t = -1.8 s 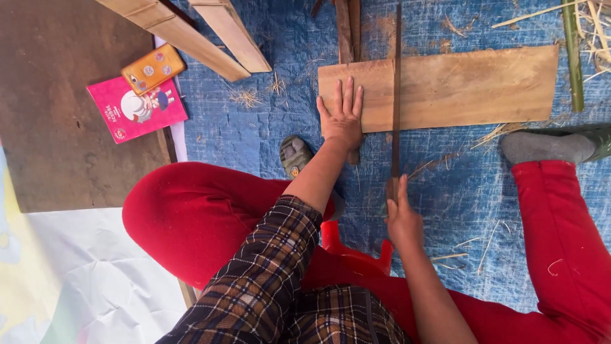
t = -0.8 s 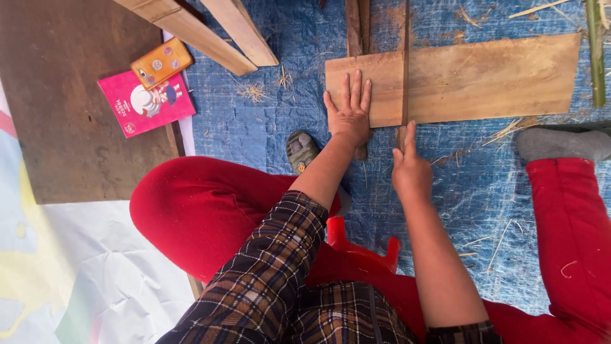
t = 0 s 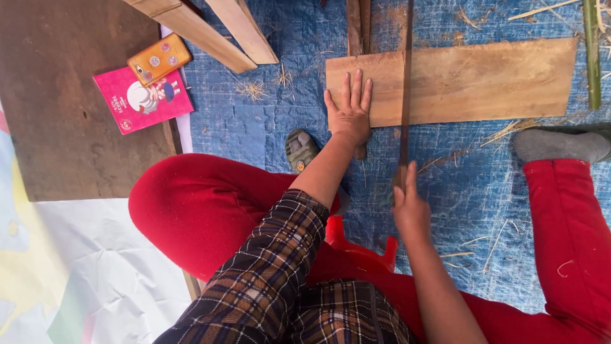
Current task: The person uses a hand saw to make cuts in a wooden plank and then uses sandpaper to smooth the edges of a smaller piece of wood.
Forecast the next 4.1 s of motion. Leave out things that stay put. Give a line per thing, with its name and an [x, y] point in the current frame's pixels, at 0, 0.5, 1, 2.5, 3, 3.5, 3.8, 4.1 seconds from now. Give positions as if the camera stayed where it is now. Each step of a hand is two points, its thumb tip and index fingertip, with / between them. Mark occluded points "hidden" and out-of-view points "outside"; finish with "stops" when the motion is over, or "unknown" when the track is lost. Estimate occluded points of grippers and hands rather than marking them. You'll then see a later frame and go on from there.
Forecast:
hand saw with wooden handle: [406, 101] [407, 77] [411, 64] [413, 61] [406, 54] [406, 112] [409, 51] [408, 93]
right hand: [396, 190]/[414, 163] [398, 167]/[417, 138] [401, 155]/[419, 126] [405, 148]/[422, 121] [404, 137]/[419, 110] [398, 196]/[415, 171] [407, 131]/[425, 104] [401, 181]/[419, 155]

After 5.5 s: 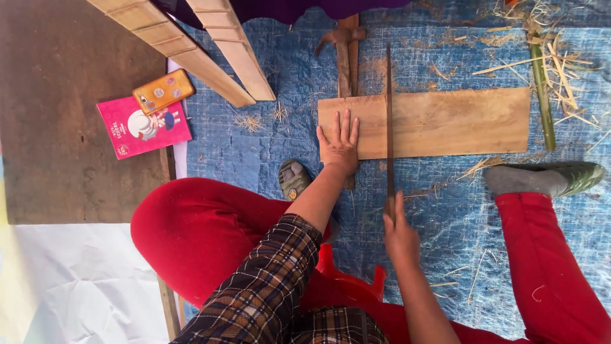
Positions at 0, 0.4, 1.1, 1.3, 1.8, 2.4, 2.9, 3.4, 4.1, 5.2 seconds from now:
hand saw with wooden handle: [390, 137] [388, 100] [387, 124] [383, 125] [398, 119] [399, 118] [402, 116] [403, 114] [407, 128] [395, 148]
left hand: [351, 155]/[354, 119] [348, 153]/[354, 120] [346, 152]/[354, 126] [348, 157]/[350, 126] [352, 152]/[350, 115] [357, 136]/[354, 114] [358, 133]/[359, 110] [360, 132]/[361, 108] [364, 161]/[362, 112] [356, 156]/[361, 122]
right hand: [386, 216]/[401, 191] [385, 176]/[399, 152] [381, 194]/[394, 170] [377, 189]/[388, 162] [382, 176]/[400, 158] [388, 182]/[406, 165] [391, 183]/[406, 169] [395, 180]/[410, 171] [392, 189]/[404, 173] [392, 223]/[409, 201]

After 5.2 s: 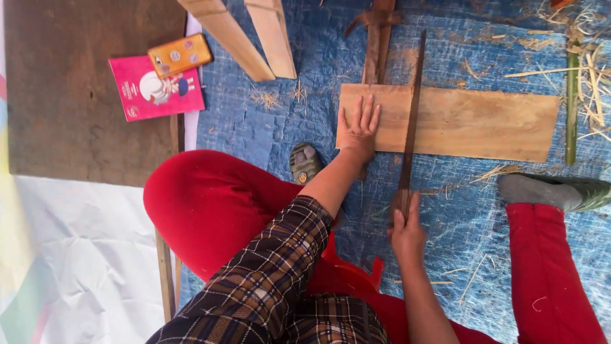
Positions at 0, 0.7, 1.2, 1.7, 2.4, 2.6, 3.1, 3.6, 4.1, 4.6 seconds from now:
hand saw with wooden handle: [411, 136] [409, 121] [410, 90] [409, 117] [400, 125] [403, 125] [404, 121] [398, 151] [404, 154] [416, 111]
left hand: [368, 140]/[378, 105] [362, 134]/[375, 104] [362, 142]/[371, 107] [365, 137]/[375, 109] [364, 149]/[368, 121] [367, 153]/[370, 121] [366, 156]/[369, 120] [365, 150]/[368, 117] [364, 143]/[374, 118] [369, 152]/[379, 118]
right hand: [396, 210]/[416, 190] [395, 196]/[416, 176] [401, 162]/[419, 143] [395, 184]/[414, 165] [389, 185]/[407, 165] [390, 186]/[408, 166] [390, 177]/[407, 158] [384, 211]/[403, 190] [392, 222]/[410, 201] [401, 182]/[421, 163]

